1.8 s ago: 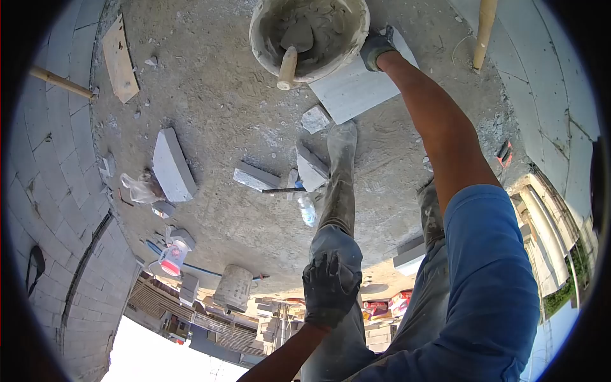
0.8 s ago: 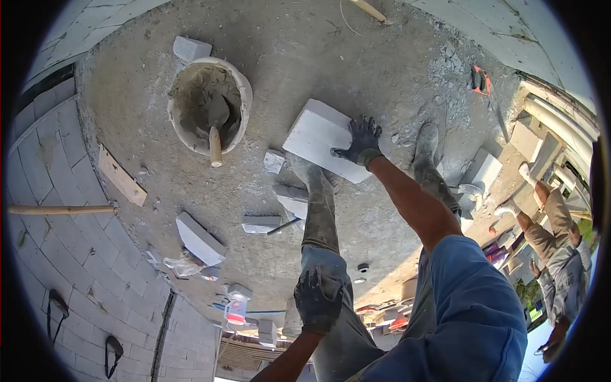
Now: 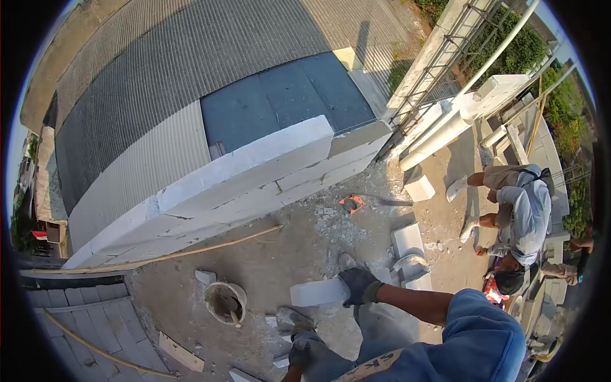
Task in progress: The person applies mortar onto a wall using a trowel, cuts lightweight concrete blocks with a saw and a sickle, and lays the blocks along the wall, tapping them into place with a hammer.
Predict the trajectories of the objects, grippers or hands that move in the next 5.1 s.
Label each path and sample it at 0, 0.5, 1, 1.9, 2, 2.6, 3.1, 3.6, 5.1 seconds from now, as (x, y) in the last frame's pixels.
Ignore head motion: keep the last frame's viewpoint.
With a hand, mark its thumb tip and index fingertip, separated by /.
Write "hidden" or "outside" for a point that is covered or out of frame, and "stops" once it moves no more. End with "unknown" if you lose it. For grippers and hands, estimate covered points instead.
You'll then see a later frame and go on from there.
white lightweight concrete block: (321, 292) (395, 56) (330, 62) (365, 99) (363, 101) (363, 100) (364, 98) (394, 111) (361, 96)
left hand: (309, 344)/(296, 338) (277, 290)/(278, 282) (250, 140)/(239, 126) (313, 89)/(312, 100) (312, 94)/(313, 103) (320, 91)/(321, 104) (322, 90)/(321, 102) (389, 107)/(386, 108) (345, 117)/(323, 103)
right hand: (346, 303)/(340, 275) (463, 96)/(441, 35) (364, 74)/(356, 43) (377, 109)/(372, 80) (378, 110)/(371, 82) (378, 110)/(371, 83) (378, 108)/(372, 80) (381, 103)/(374, 80) (376, 108)/(365, 83)

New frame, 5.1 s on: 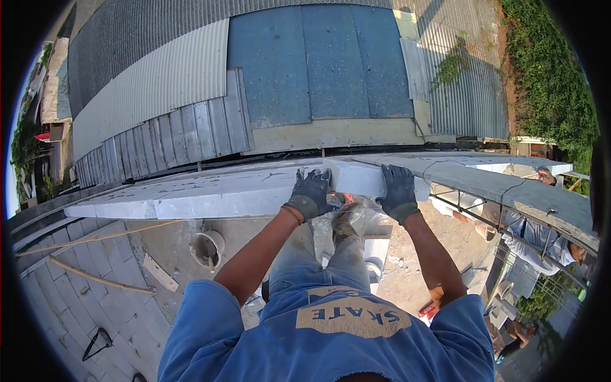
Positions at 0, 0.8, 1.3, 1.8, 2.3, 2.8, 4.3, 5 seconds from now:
white lightweight concrete block: (370, 181) (371, 190) (370, 191) (379, 196) (375, 189) (365, 180) (371, 185) (371, 185)
left hand: (339, 205)/(327, 169) (333, 214)/(330, 175) (335, 210)/(334, 176) (336, 213)/(334, 180) (330, 204)/(331, 179) (324, 202)/(326, 176) (331, 203)/(321, 187) (335, 210)/(325, 194)
right hand: (379, 200)/(385, 166) (378, 194)/(374, 179) (373, 194)/(370, 180) (375, 191)/(373, 180) (400, 203)/(402, 198) (391, 182)/(391, 179) (284, 278)/(284, 277) (227, 282)/(225, 282)

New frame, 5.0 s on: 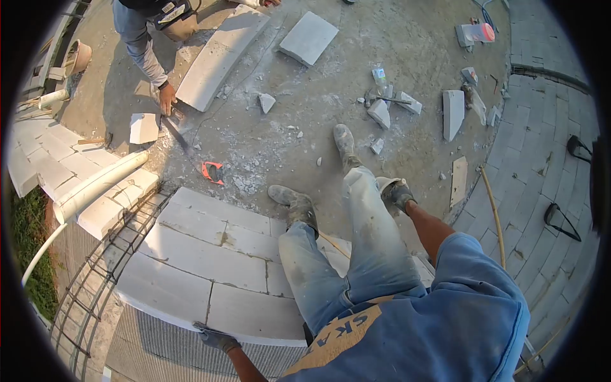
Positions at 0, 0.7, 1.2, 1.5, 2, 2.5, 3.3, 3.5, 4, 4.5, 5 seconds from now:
claw hammer with dark handle: (387, 99) (397, 104) (407, 109) (306, 168) (114, 244) (118, 306) (157, 311) (158, 311) (183, 289) (187, 284) (154, 270)
left hand: (196, 323)/(204, 319) (194, 335)/(195, 333) (193, 325)/(199, 323) (198, 322)/(200, 321) (193, 330)/(199, 324) (191, 335)/(197, 328) (194, 330)/(196, 322) (195, 333)/(196, 324) (195, 328)/(193, 323) (196, 329)/(197, 325) (199, 328)/(200, 324)
right hand: (391, 196)/(393, 196) (388, 100)/(394, 100) (402, 120)/(407, 119) (329, 176)/(329, 178) (120, 252)/(122, 242) (115, 316)/(118, 309) (158, 322)/(154, 319) (159, 323)/(155, 317) (175, 296)/(183, 302) (181, 289)/(187, 299) (143, 272)/(147, 281)

